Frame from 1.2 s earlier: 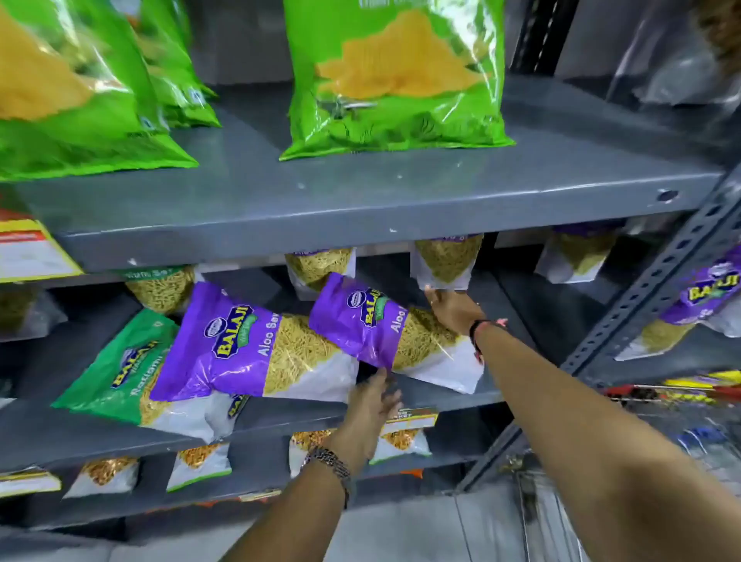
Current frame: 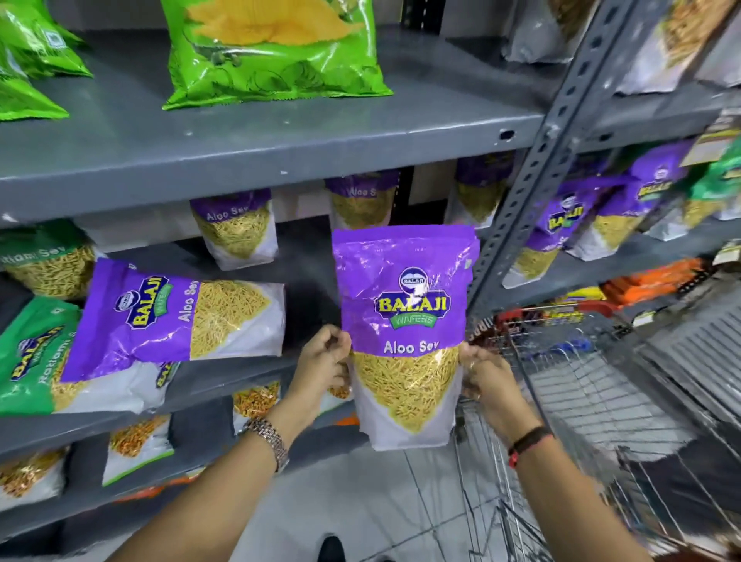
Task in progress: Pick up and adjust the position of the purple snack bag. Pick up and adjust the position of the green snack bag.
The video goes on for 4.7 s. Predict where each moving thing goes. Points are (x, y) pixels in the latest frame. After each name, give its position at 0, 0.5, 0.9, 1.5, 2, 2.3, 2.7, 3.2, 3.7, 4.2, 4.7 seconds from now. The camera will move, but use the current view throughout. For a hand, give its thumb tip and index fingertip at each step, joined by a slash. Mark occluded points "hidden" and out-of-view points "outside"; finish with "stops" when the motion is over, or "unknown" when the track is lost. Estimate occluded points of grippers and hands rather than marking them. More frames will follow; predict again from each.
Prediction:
purple Balaji Aloo Sev bag: (405, 334) (375, 253) (369, 246) (378, 240) stops
purple Balaji Aloo Sev bag: (176, 317) (176, 317) (176, 317) (179, 316) (207, 323) (257, 327) (294, 326) (235, 271) stops
left hand: (352, 338)/(347, 346) (323, 259)/(322, 263) (318, 243)/(319, 244) (176, 351)/(186, 357) (168, 365)/(167, 373) (198, 347)/(196, 360) (225, 340)/(225, 354) (168, 274)/(168, 287) (58, 377)/(53, 371) (29, 408)/(53, 410) (23, 430)/(57, 421)
right hand: (459, 352)/(454, 360) (423, 273)/(417, 268) (410, 252)/(403, 250) (237, 275)/(241, 283) (251, 299)/(254, 303) (321, 333)/(316, 335) (356, 341)/(349, 340) (291, 280)/(287, 276) (237, 341)/(228, 342) (112, 308)/(128, 308) (142, 347)/(137, 358)

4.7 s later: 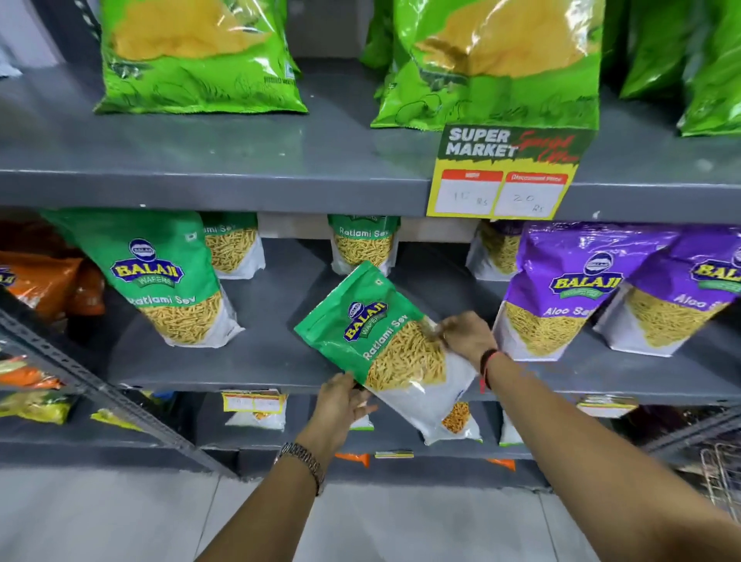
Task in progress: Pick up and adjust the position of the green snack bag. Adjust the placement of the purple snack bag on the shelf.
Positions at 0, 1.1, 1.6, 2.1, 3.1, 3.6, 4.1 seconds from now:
green Balaji Ratlami Sev bag: (388, 348) (417, 297) (406, 291) (361, 282) (352, 285) stops
left hand: (354, 376)/(364, 375) (363, 290)/(368, 284) (387, 346)/(371, 322) (349, 323)/(333, 308) (521, 336)/(501, 334) (533, 355)/(520, 355) (669, 319)/(631, 322)
right hand: (444, 333)/(435, 342) (464, 327)/(462, 322) (429, 331)/(432, 330) (386, 316)/(387, 312) (553, 345)/(570, 317) (642, 350)/(652, 343) (716, 313)/(692, 312)

